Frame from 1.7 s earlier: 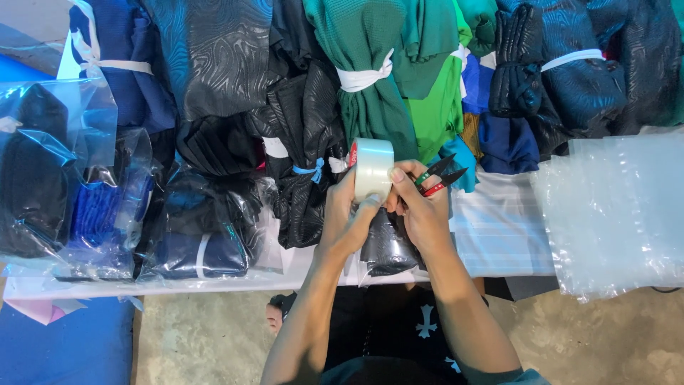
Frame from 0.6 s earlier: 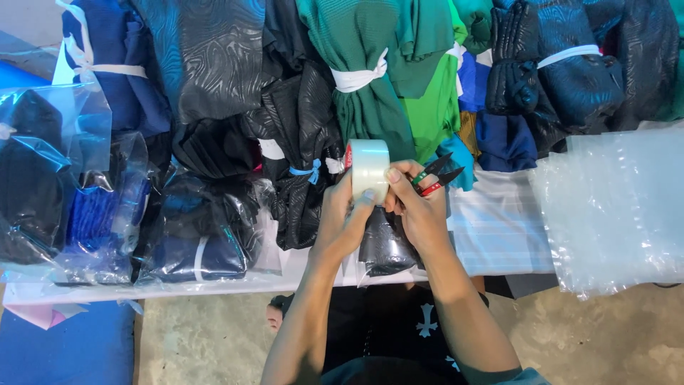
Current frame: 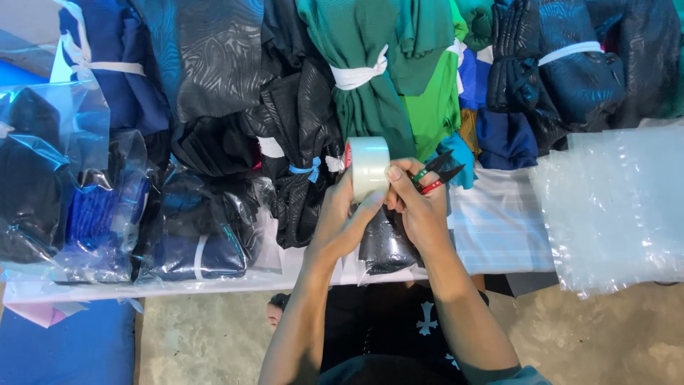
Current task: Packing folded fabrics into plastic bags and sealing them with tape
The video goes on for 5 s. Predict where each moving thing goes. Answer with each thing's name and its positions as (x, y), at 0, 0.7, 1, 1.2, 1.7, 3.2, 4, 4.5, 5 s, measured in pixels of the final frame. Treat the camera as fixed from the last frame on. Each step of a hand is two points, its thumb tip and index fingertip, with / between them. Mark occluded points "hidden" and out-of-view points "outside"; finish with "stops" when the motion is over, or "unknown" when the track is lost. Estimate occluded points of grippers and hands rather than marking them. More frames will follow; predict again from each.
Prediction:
clear tape roll with red core: (369, 169) (371, 168) (371, 167) (373, 167) (377, 160) stops
red and green thread snips: (434, 174) (437, 175) (439, 172) (440, 173) (453, 191) (432, 171) (430, 173) stops
left hand: (377, 194)/(383, 188) (365, 194)/(377, 197) (365, 195)/(384, 178) (363, 193)/(381, 173) (379, 200)/(380, 136) (408, 209)/(381, 161) (390, 214)/(371, 152) (395, 217)/(378, 156) (396, 211)/(375, 151)
right hand: (393, 169)/(384, 169) (396, 171)/(386, 169) (396, 166)/(386, 162) (398, 165)/(391, 162) (411, 167)/(406, 150) (399, 181)/(403, 184) (401, 188)/(394, 169) (410, 189)/(398, 177) (400, 194)/(391, 177)

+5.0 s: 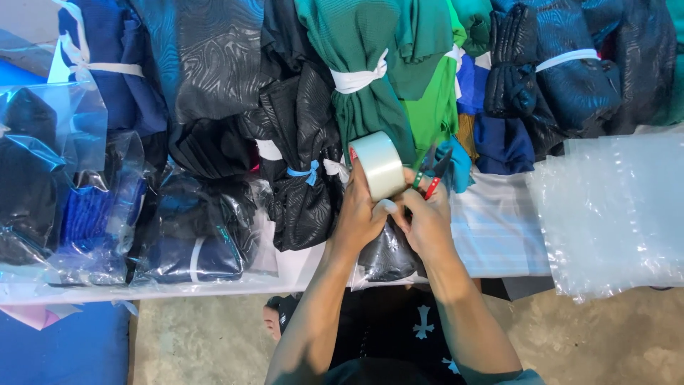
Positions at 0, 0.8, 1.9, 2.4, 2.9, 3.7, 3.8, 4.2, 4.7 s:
left hand: (394, 214)/(375, 155) (394, 213)/(364, 150) (393, 214)/(373, 153) (396, 214)/(374, 154) (396, 214)/(378, 161) (379, 219)/(371, 156) (379, 221)/(375, 160) (384, 225)/(380, 163) (389, 224)/(382, 161)

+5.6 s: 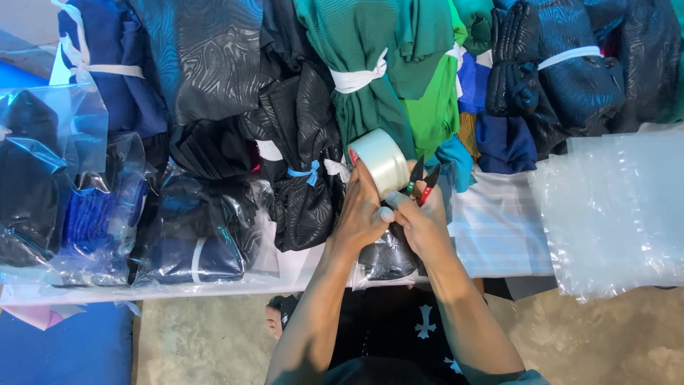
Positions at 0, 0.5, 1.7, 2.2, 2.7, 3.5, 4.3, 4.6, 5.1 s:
clear tape roll with red core: (379, 163) (379, 164) (361, 164) (339, 163) (351, 163) (354, 160) (355, 160) (358, 161) (362, 161)
red and green thread snips: (421, 187) (420, 186) (420, 170) (428, 179) (418, 178) (429, 184) (426, 173) (426, 167) (435, 177)
left hand: (385, 223)/(376, 156) (393, 220)/(377, 158) (370, 220)/(322, 153) (369, 202)/(306, 147) (374, 202)/(316, 141) (363, 193)/(317, 137) (367, 192)/(318, 137) (373, 193)/(324, 138) (376, 194)/(329, 137)
right hand: (387, 194)/(393, 179) (391, 201)/(387, 185) (399, 177)/(385, 177) (394, 177)/(388, 175) (388, 180)/(383, 181) (398, 190)/(394, 188) (398, 173)/(384, 185) (401, 170)/(389, 184) (407, 179)/(397, 187)

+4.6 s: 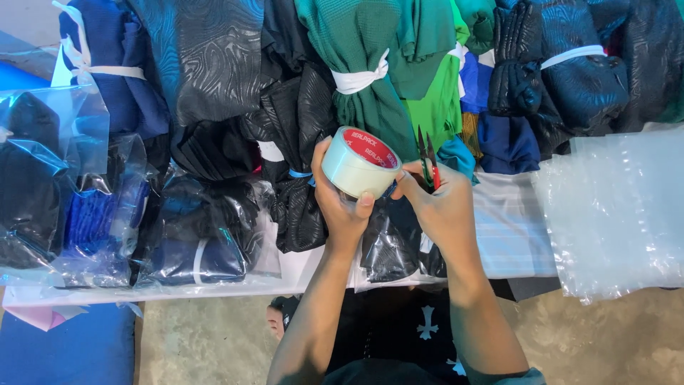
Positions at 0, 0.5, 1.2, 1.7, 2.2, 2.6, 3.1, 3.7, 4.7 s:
clear tape roll with red core: (361, 163) (365, 162) (361, 161) (364, 162) (359, 159) (360, 159) (361, 160) (357, 157) (352, 151)
red and green thread snips: (430, 169) (438, 178) (439, 174) (438, 181) (423, 182) (415, 180) (432, 192) (437, 202) (450, 201)
left hand: (376, 195)/(327, 139) (379, 196)/(332, 138) (378, 192)/(329, 138) (380, 191)/(330, 139) (376, 190)/(325, 139) (376, 190)/(325, 138) (377, 192)/(325, 139) (384, 184)/(323, 142) (388, 175)/(317, 144)
right hand: (404, 172)/(392, 186) (410, 181)/(400, 189) (408, 166)/(398, 167) (414, 174)/(405, 175) (402, 174)/(394, 175) (401, 175)/(388, 185) (408, 179)/(399, 195) (410, 187)/(402, 198) (424, 185)/(419, 190)

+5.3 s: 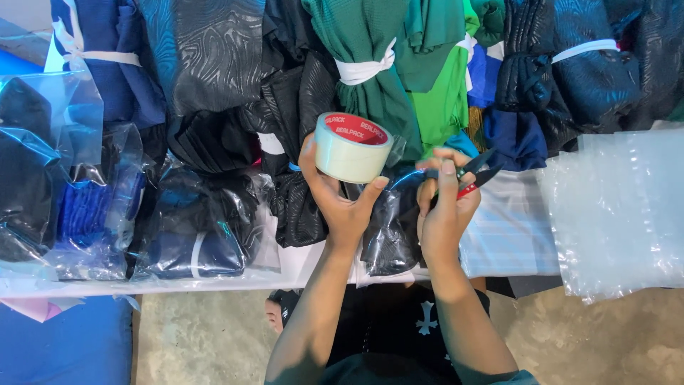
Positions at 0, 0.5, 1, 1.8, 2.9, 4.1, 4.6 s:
clear tape roll with red core: (353, 147) (362, 155) (369, 189) (370, 198) (370, 207) stops
red and green thread snips: (467, 180) (428, 181) (431, 177) (420, 172) (450, 203) (414, 191) (405, 189)
left hand: (394, 175)/(315, 137) (402, 190)/(321, 148) (354, 171)/(329, 153) (387, 195)/(379, 170) (387, 194)/(400, 176) (387, 200)/(397, 183) (389, 205)/(400, 168)
right hand: (451, 161)/(439, 150) (396, 172)/(408, 147) (403, 166)/(402, 169) (391, 169)/(393, 173) (435, 199)/(421, 185) (405, 195)/(399, 179) (404, 199)/(398, 184)

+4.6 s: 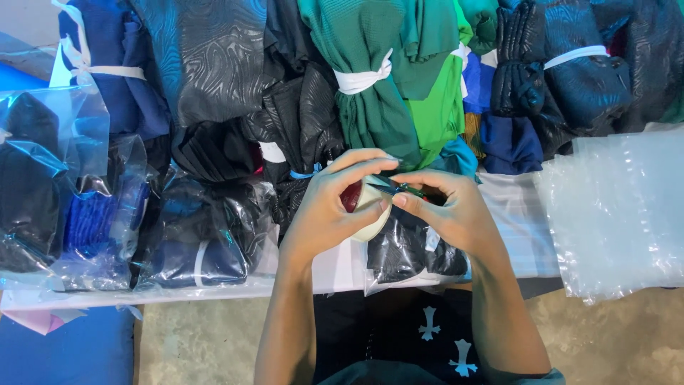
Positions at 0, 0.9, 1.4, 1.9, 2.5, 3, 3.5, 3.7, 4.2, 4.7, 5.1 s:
clear tape roll with red core: (366, 207) (371, 184) (372, 181) (445, 175) (519, 195) (509, 204) stops
red and green thread snips: (402, 189) (427, 171) (408, 205) (466, 204) (512, 220) (524, 205) (510, 202) (517, 195) (513, 204) stops
small piece of clear tape: (389, 160) (345, 146) (336, 143) (432, 127) (485, 140) (519, 148) (513, 158) (510, 162) (394, 180) (371, 185) (388, 175)
left hand: (386, 204)/(396, 169) (363, 175)/(329, 134) (382, 180)/(318, 138) (478, 178)/(416, 120) (519, 189)/(532, 141) (529, 169)/(514, 130) (507, 190)/(516, 137) (500, 176)/(497, 127) (377, 194)/(374, 146) (357, 203)/(339, 148) (363, 197)/(339, 199)
right hand: (401, 199)/(395, 185) (399, 181)/(396, 150) (411, 179)/(403, 163) (467, 202)/(451, 194) (514, 226)/(506, 216) (530, 216)/(524, 202) (508, 211)/(512, 187) (516, 195)/(529, 175) (396, 184)/(389, 169) (378, 179)/(373, 182) (398, 169)/(393, 174)

